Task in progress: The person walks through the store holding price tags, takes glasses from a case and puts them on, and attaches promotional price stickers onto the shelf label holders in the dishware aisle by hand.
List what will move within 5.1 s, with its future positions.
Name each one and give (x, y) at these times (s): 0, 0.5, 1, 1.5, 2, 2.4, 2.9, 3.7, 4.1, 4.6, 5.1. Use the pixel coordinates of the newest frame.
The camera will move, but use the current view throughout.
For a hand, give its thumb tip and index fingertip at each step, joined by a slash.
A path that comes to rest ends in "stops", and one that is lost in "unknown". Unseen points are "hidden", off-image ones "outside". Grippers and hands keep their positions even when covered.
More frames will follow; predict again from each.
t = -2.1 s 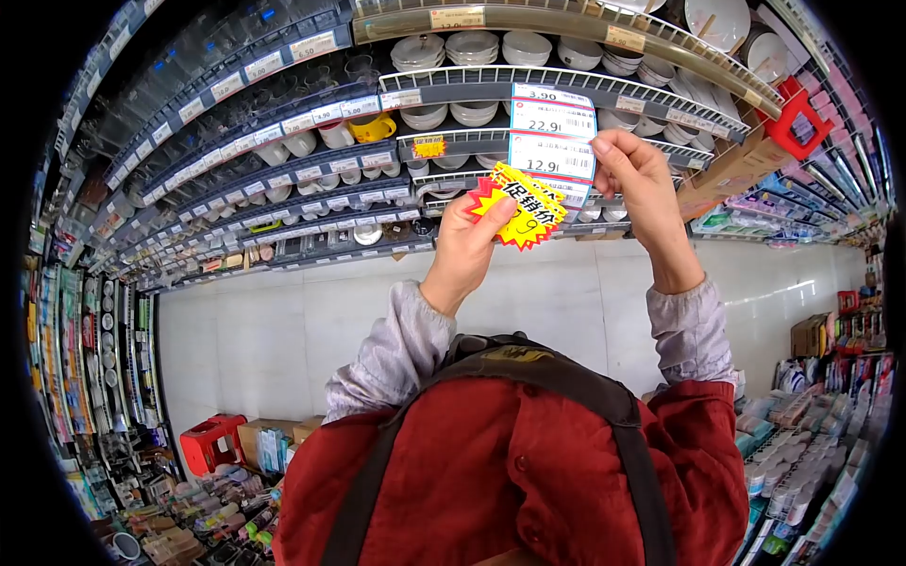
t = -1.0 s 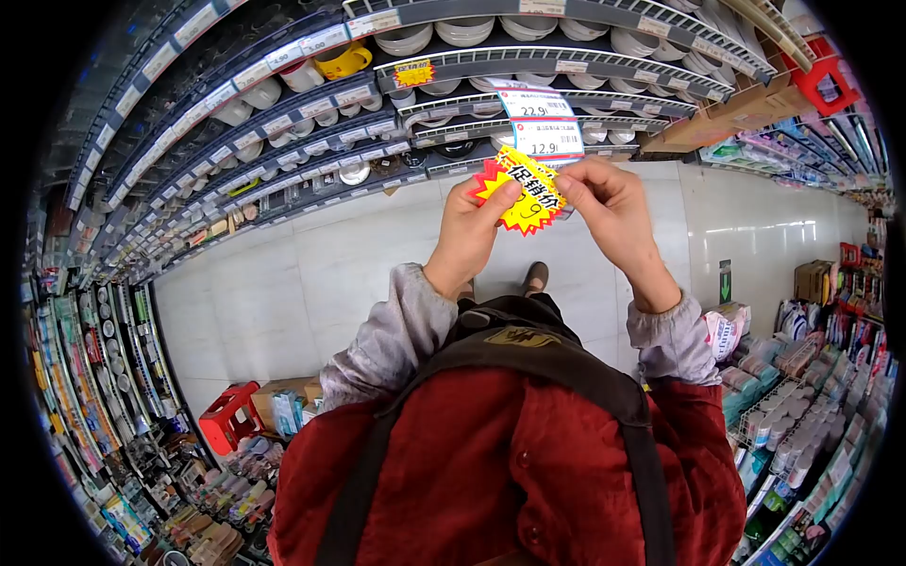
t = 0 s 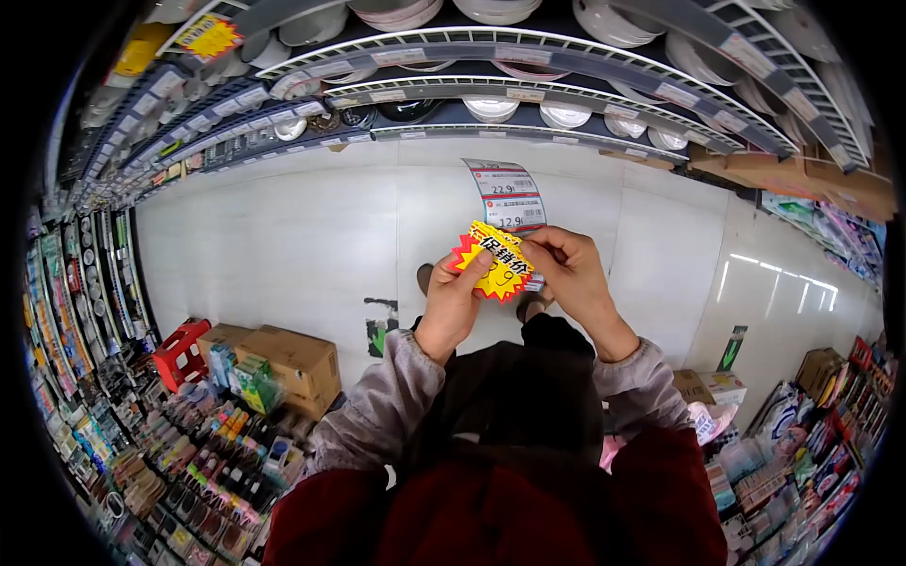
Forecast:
stack of yellow starburst promo tags: (493, 263) (463, 177) (431, 149) (425, 147) (470, 146) (475, 149) (489, 156) (473, 156) (473, 158) (476, 157) (482, 159)
strip of white printed price labels: (511, 204) (471, 136) (426, 115) (416, 105) (471, 112) (473, 111) (488, 118) (478, 121) (479, 119) (485, 122) (506, 129)
left hand: (485, 253)/(495, 247) (456, 171)/(461, 166) (424, 146)/(428, 135) (416, 145)/(419, 132) (461, 142)/(465, 130) (466, 144)/(471, 134) (481, 150)/(486, 141) (467, 151)/(474, 145) (466, 153)/(473, 146) (468, 151)/(475, 145) (474, 154)/(480, 145)
right hand: (526, 249)/(523, 251) (484, 163)/(482, 164) (443, 132)/(444, 134) (438, 129)/(444, 129) (485, 134)/(486, 135) (488, 136)/(489, 137) (503, 141)/(503, 143) (490, 146)/(491, 149) (490, 149)/(491, 152) (494, 141)/(495, 143) (507, 136)/(508, 132)

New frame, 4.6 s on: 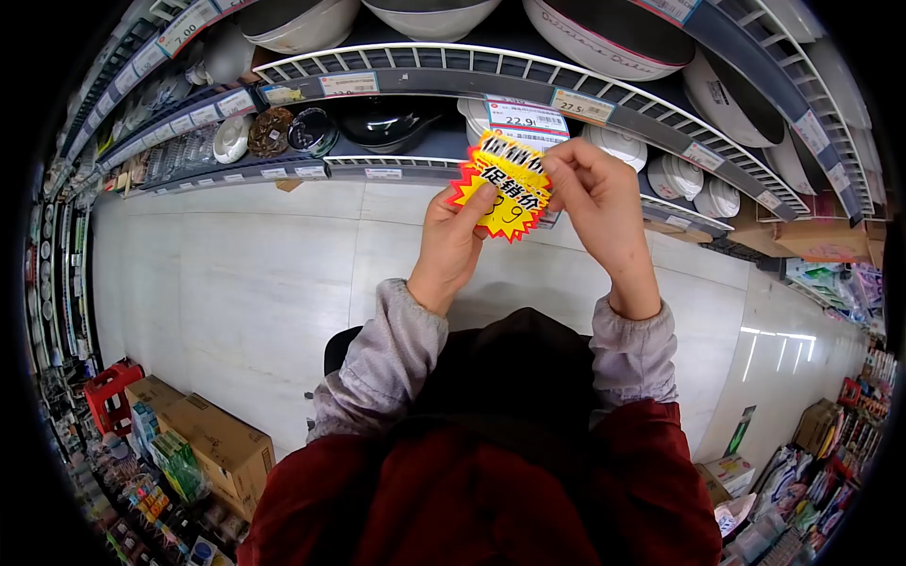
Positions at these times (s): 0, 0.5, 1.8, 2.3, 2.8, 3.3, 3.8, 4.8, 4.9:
stack of yellow starburst promo tags: (503, 198) (511, 206) (575, 263) (576, 264) (577, 268) (576, 267) (525, 233) (504, 224) (507, 226)
strip of white printed price labels: (528, 129) (564, 151) (619, 241) (616, 242) (617, 246) (616, 246) (562, 203) (539, 187) (542, 190)
yellow starburst promo tag: (510, 153) (545, 150) (720, 149) (706, 151) stops
left hand: (487, 184)/(500, 176) (499, 192)/(509, 178) (582, 259)/(586, 256) (581, 261)/(584, 257) (583, 264)/(585, 261) (582, 263)/(584, 261) (519, 219)/(527, 213) (492, 209)/(507, 202) (497, 210)/(509, 204)
right hand: (548, 166)/(546, 173) (577, 158)/(576, 152) (737, 157)/(738, 149) (727, 155)/(729, 149) (731, 162)/(729, 152) (735, 164)/(734, 148) (724, 167)/(736, 154) (573, 188)/(583, 181) (576, 187)/(586, 181)

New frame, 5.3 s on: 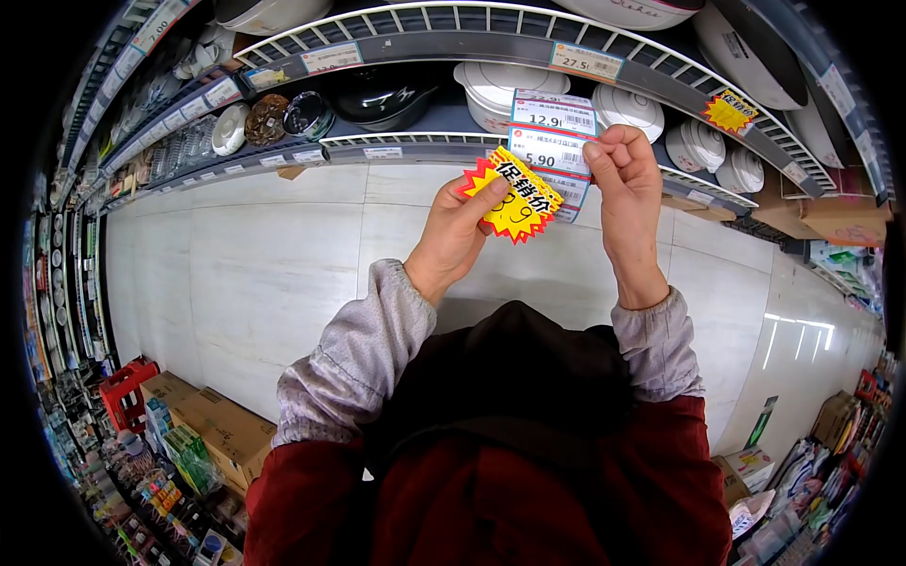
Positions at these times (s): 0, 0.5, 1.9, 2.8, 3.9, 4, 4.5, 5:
stack of yellow starburst promo tags: (512, 197) (513, 195) (480, 169) (325, 146) (364, 145) (360, 149) (323, 153) (306, 160)
strip of white printed price labels: (549, 151) (550, 150) (515, 119) (315, 95) (376, 65) (368, 65) (317, 79) (299, 86)
left hand: (501, 178)/(515, 172) (502, 179)/(515, 173) (464, 158)/(482, 151) (297, 143)/(317, 121) (348, 133)/(361, 115) (343, 134)/(360, 115) (307, 146)/(321, 124) (292, 150)/(305, 134)
right hand: (591, 146)/(600, 139) (592, 146)/(601, 140) (559, 104)/(564, 99) (339, 53)/(347, 54) (408, 103)/(422, 95) (407, 108)/(421, 99) (353, 112)/(373, 105) (332, 115)/(351, 104)

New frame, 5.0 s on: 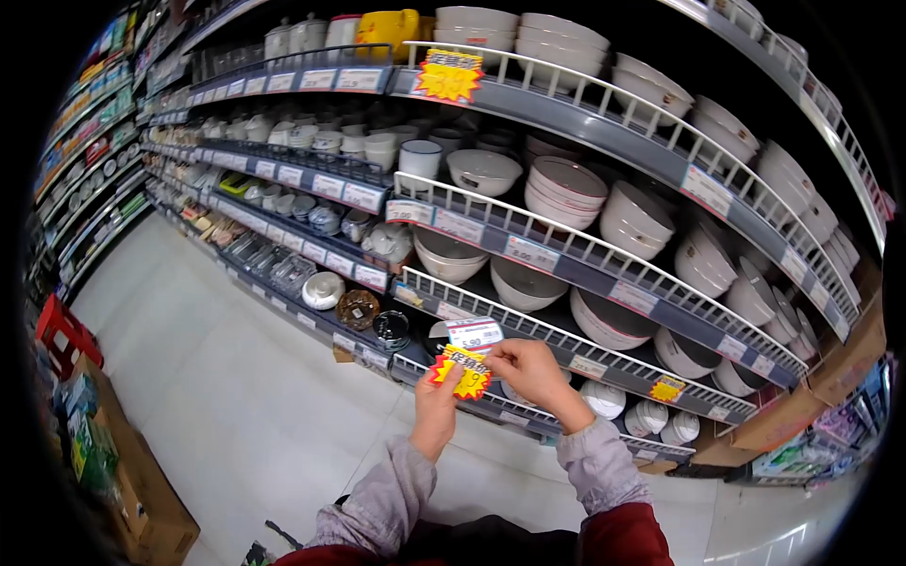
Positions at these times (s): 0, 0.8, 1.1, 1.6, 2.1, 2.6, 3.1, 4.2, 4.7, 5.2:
stack of yellow starburst promo tags: (462, 374) (484, 384) (482, 382) (474, 377) (477, 377) (481, 377) stops
strip of white printed price labels: (476, 337) (497, 348) (497, 346) (490, 341) (490, 344) (494, 345) (506, 348) stops
yellow starburst promo tag: hidden hidden hidden hidden hidden hidden hidden (541, 274) (542, 232) (531, 229)
left hand: (458, 365)/(463, 360) (478, 373)/(482, 369) (475, 374)/(481, 367) (472, 368)/(477, 362) (472, 367)/(477, 360) (477, 368)/(482, 363) (487, 372)/(492, 367) (476, 371)/(484, 366) stops
right hand: (491, 362)/(495, 360) (513, 372)/(514, 372) (511, 370)/(511, 371) (504, 364)/(503, 368) (505, 365)/(501, 367) (508, 368)/(505, 373) (516, 375)/(516, 376) (562, 276)/(563, 265) (560, 231)/(560, 219) (550, 224)/(549, 213)

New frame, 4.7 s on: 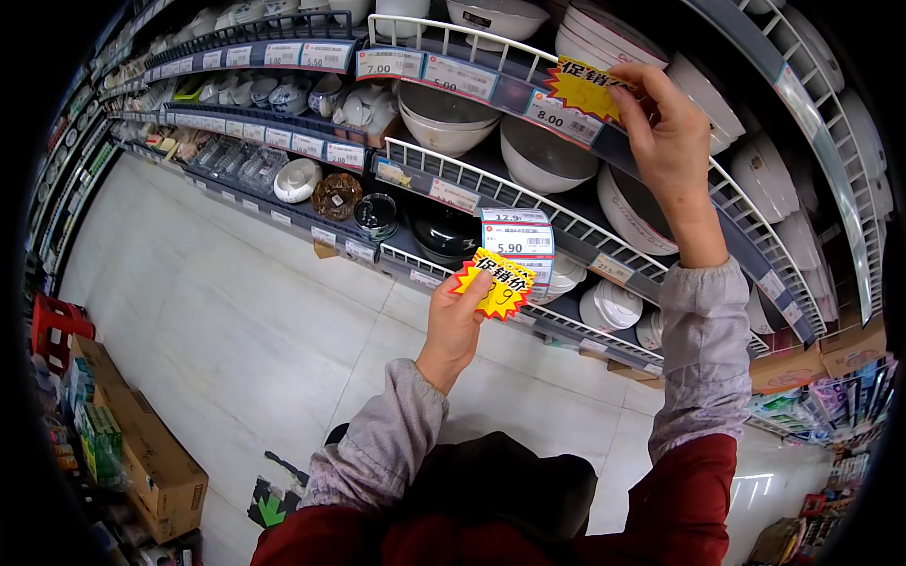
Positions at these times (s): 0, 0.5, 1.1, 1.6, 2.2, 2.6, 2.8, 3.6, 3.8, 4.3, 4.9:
stack of yellow starburst promo tags: (495, 284) (496, 285) (499, 287) (500, 285) (498, 287) (499, 287) (497, 283) (500, 287) (511, 289) stops
strip of white printed price labels: (518, 248) (520, 248) (524, 248) (523, 250) (522, 254) (524, 251) (522, 251) (523, 241) (530, 237) (543, 243) (536, 243)
yellow starburst promo tag: (586, 89) (566, 85) (576, 90) (562, 95) (565, 109) (567, 110) (568, 112) (583, 156) stops
left hand: (483, 273)/(495, 264) (484, 273)/(495, 264) (486, 275)/(498, 268) (489, 275)/(499, 267) (489, 276)/(500, 269) (488, 274)/(499, 268) (488, 272)/(501, 264) (494, 273)/(503, 264) (502, 275)/(510, 267) stops
right hand: (618, 91)/(619, 74) (601, 80)/(600, 65) (610, 95)/(617, 87) (595, 86)/(596, 77) (604, 105)/(603, 95) (608, 109)/(610, 101) (607, 109)/(610, 101) (536, 269)/(535, 269) (552, 261)/(548, 266) (567, 250)/(564, 254) (566, 251)/(568, 253)

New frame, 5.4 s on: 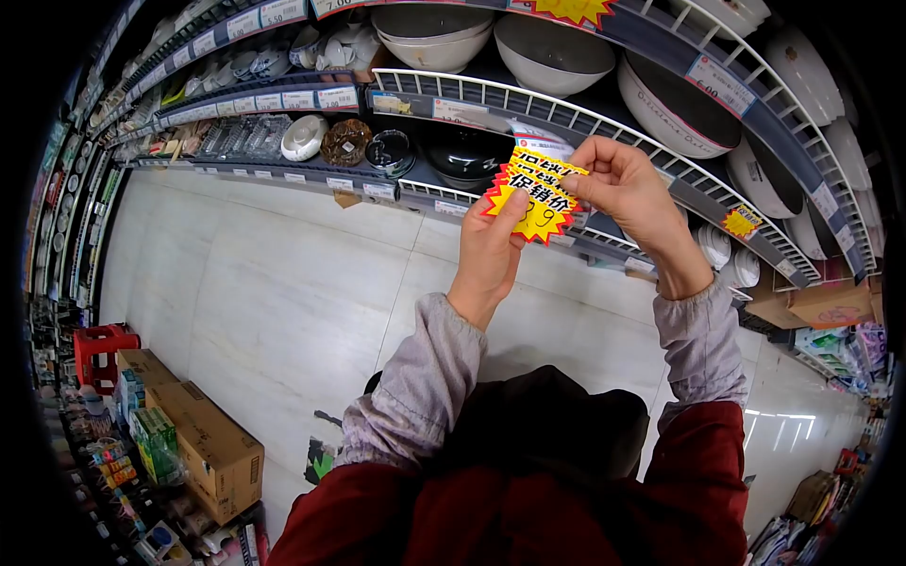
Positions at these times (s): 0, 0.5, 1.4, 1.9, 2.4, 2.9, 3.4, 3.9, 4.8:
stack of yellow starburst promo tags: (534, 198) (535, 195) (539, 208) (541, 214) (541, 221) (542, 220) (544, 218) (546, 217) (538, 214)
strip of white printed price labels: (545, 144) (550, 142) (586, 170) (587, 167) (586, 169) (589, 169) (591, 168) (590, 169) (583, 133)
right hand: (568, 176)/(572, 172) (589, 161)/(585, 167) (628, 147)/(619, 160) (629, 147)/(621, 164) unknown

